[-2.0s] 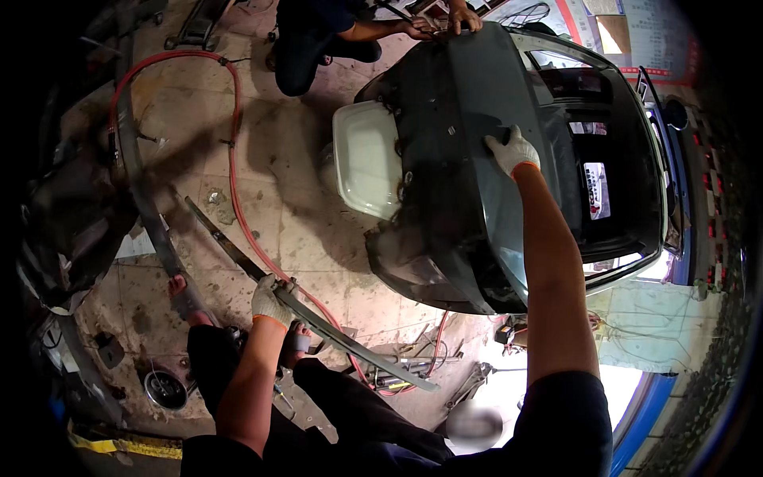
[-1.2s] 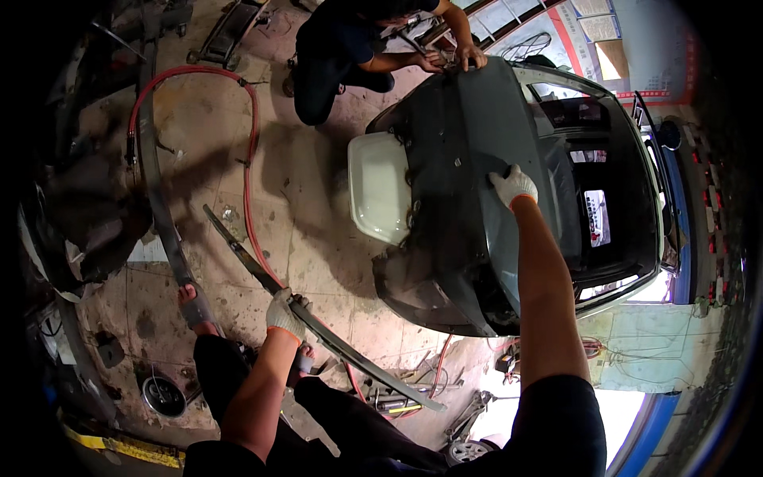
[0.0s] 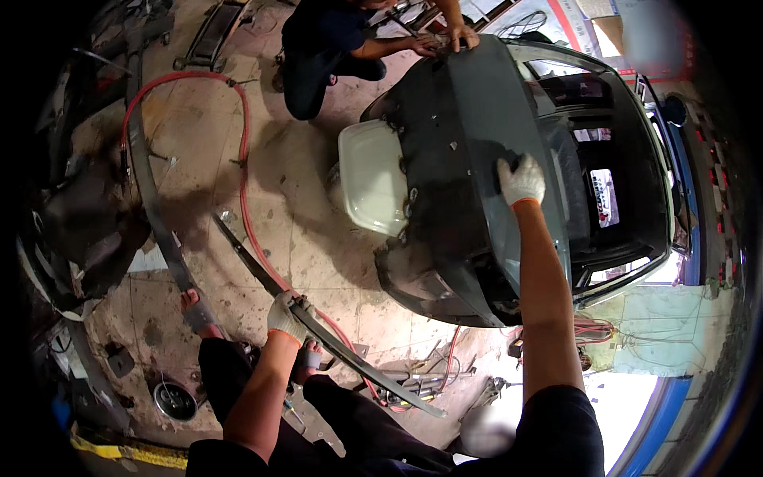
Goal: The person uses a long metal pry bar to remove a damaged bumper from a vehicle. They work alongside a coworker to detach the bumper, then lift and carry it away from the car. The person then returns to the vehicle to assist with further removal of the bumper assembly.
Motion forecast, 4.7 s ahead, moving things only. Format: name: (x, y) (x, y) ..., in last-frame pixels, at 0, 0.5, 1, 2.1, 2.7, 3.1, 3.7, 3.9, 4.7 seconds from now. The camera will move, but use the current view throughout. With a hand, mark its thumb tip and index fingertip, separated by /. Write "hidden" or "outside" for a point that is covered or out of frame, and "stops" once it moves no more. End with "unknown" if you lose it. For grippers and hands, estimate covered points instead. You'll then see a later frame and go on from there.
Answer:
long curved pale green metal bar: (286, 301) (287, 302) (288, 311) (312, 306) (296, 298) (278, 296) (274, 296) (274, 297) (267, 306)
left hand: (287, 290)/(289, 296) (294, 296)/(293, 301) (293, 303)/(294, 308) (329, 306)/(326, 315) (309, 302)/(305, 311) (293, 297)/(287, 311) (289, 302)/(283, 316) (288, 299)/(285, 315) (281, 307)/(278, 322)
right hand: (500, 162)/(526, 154) (494, 150)/(515, 144) (345, 379)/(342, 375) (362, 382)/(377, 358) (389, 257)/(399, 230) (418, 330)/(421, 304) (404, 261)/(412, 235) (393, 270)/(392, 244) (391, 270)/(387, 252)

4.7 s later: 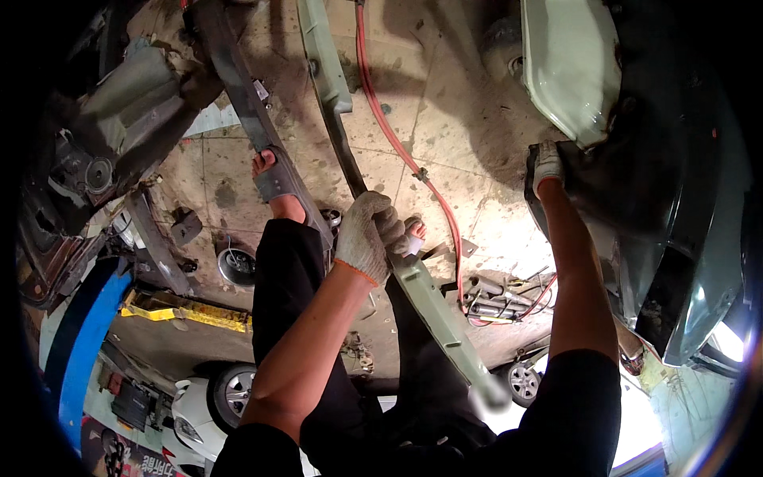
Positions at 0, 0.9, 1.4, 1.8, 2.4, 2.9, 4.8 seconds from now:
long curved pale green metal bar: (361, 193) (365, 181) (377, 180) (376, 185) (399, 174) (387, 164) (367, 181)
left hand: (384, 199)/(373, 219) (389, 177)/(377, 199) (398, 179)/(386, 204) (399, 186)/(388, 207) (424, 181)/(412, 195) (410, 161)/(405, 170) (388, 169)/(383, 188)
right hand: (538, 172)/(539, 148) (733, 276)/(706, 222) unknown

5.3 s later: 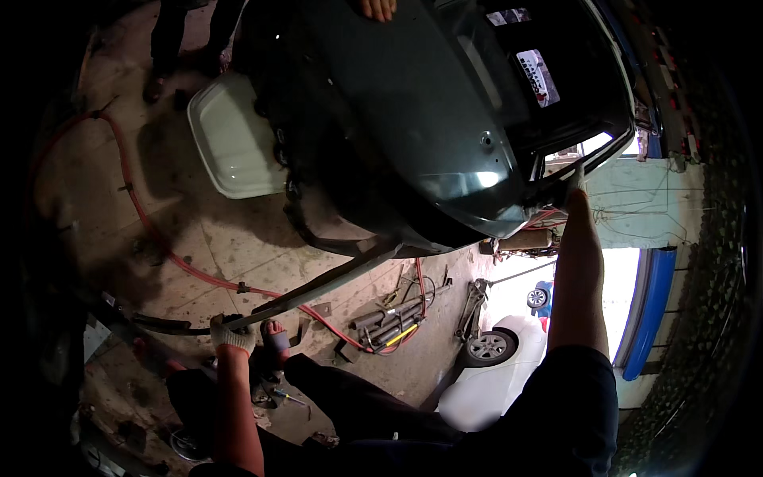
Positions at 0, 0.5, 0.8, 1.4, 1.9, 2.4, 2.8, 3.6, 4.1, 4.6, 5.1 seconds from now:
long curved pale green metal bar: (215, 329) (223, 324) (230, 326) (217, 320) (228, 329) (376, 390) (425, 338) (411, 348) (486, 365) (509, 349) (534, 346)
left hand: (220, 313)/(223, 323) (223, 311)/(227, 320) (231, 312)/(236, 319) (226, 310)/(226, 323) (234, 318)/(235, 330) (387, 374)/(387, 363) (437, 370)/(442, 369) (426, 383)/(427, 381) (510, 288)/(500, 296) (510, 261)/(506, 274) (583, 289)/(574, 290)
right hand: (577, 163)/(555, 169) (573, 151)/(573, 172) (573, 158)/(570, 177) (573, 157)/(575, 176) (569, 155)/(574, 175) (477, 363)/(477, 317) (427, 401)/(432, 386) (417, 419)/(417, 409) (478, 432)/(469, 423) (512, 423)/(506, 417) (475, 429)/(473, 419)

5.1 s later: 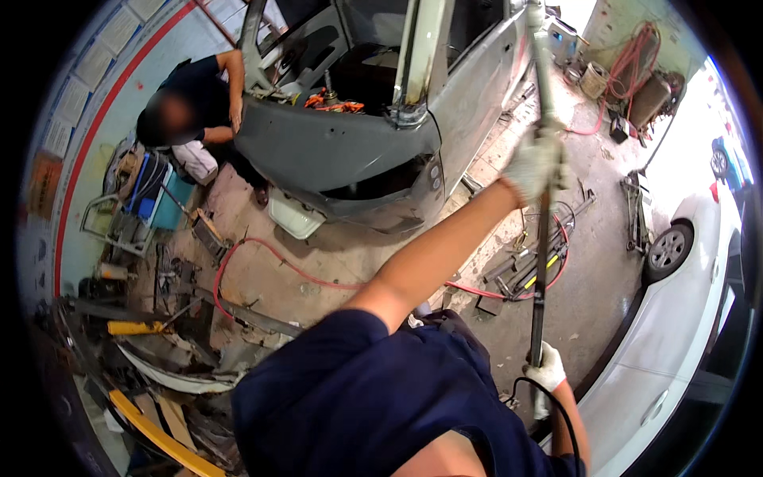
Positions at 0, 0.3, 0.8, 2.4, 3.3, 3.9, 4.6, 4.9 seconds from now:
long curved pale green metal bar: (544, 238) (518, 265) (510, 255) (552, 230) (541, 223) (594, 214) (511, 266) (521, 269)
left hand: (545, 128)/(551, 136) (508, 180)/(510, 190) (471, 173)/(473, 182) (523, 134)/(525, 144) (489, 156)/(492, 164) (587, 89)/(584, 108) (461, 175)/(470, 180) (445, 159)/(463, 165)
right hand: (529, 366)/(532, 353) (556, 363)/(559, 353) (575, 335)/(582, 338) (595, 337)/(597, 334) (628, 306)/(631, 307) (578, 332)/(578, 323) (587, 357)/(598, 353) (597, 367)/(623, 351)

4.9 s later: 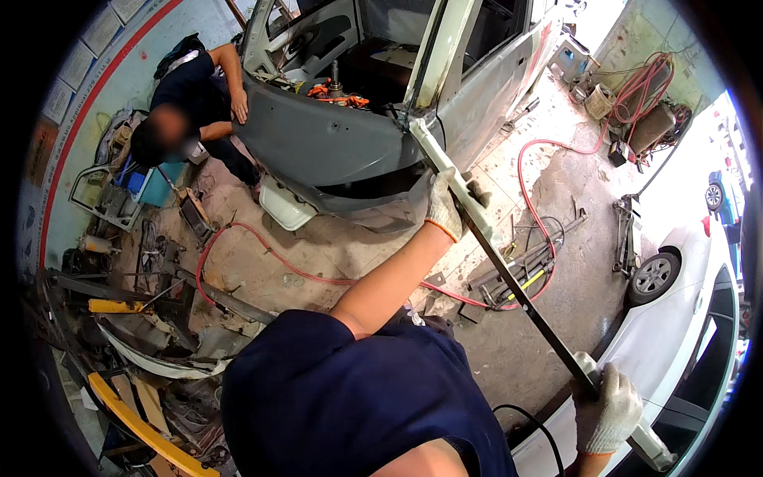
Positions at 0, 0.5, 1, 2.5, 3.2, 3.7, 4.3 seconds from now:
long curved pale green metal bar: (516, 290) (479, 304) (411, 307) (403, 290) (396, 299) (395, 300) (398, 307)
left hand: (450, 169)/(467, 178) (424, 152)/(450, 165) (414, 141)/(439, 158) (415, 131)/(437, 150) (410, 141)/(429, 159) (414, 142)/(433, 161) (417, 140)/(439, 162)
right hand: (580, 390)/(607, 377) (536, 435)/(577, 427) outside outside outside outside outside

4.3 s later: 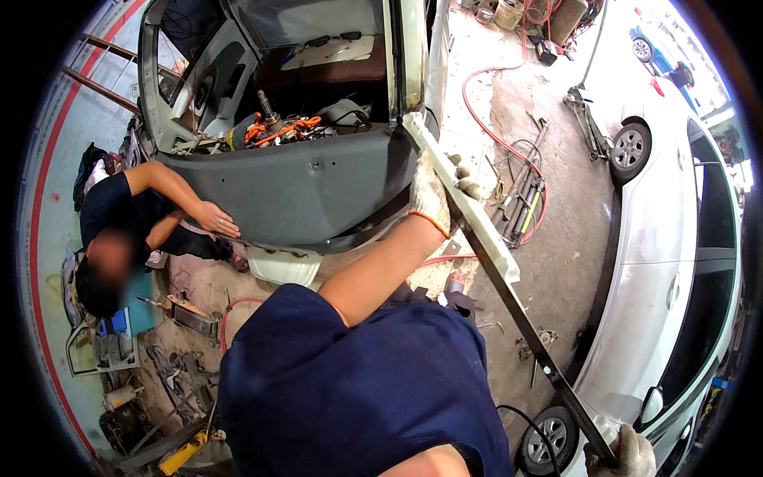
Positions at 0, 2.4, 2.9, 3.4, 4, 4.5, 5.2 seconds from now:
long curved pale green metal bar: (528, 332) (564, 317) (594, 294) (617, 275) (503, 310) (420, 323) (449, 302)
left hand: (423, 144)/(458, 159) (415, 149)/(450, 154) (418, 148)/(457, 146) (460, 113)/(498, 116) (425, 283)/(428, 287) (356, 346)/(357, 349) (361, 306)/(365, 309)

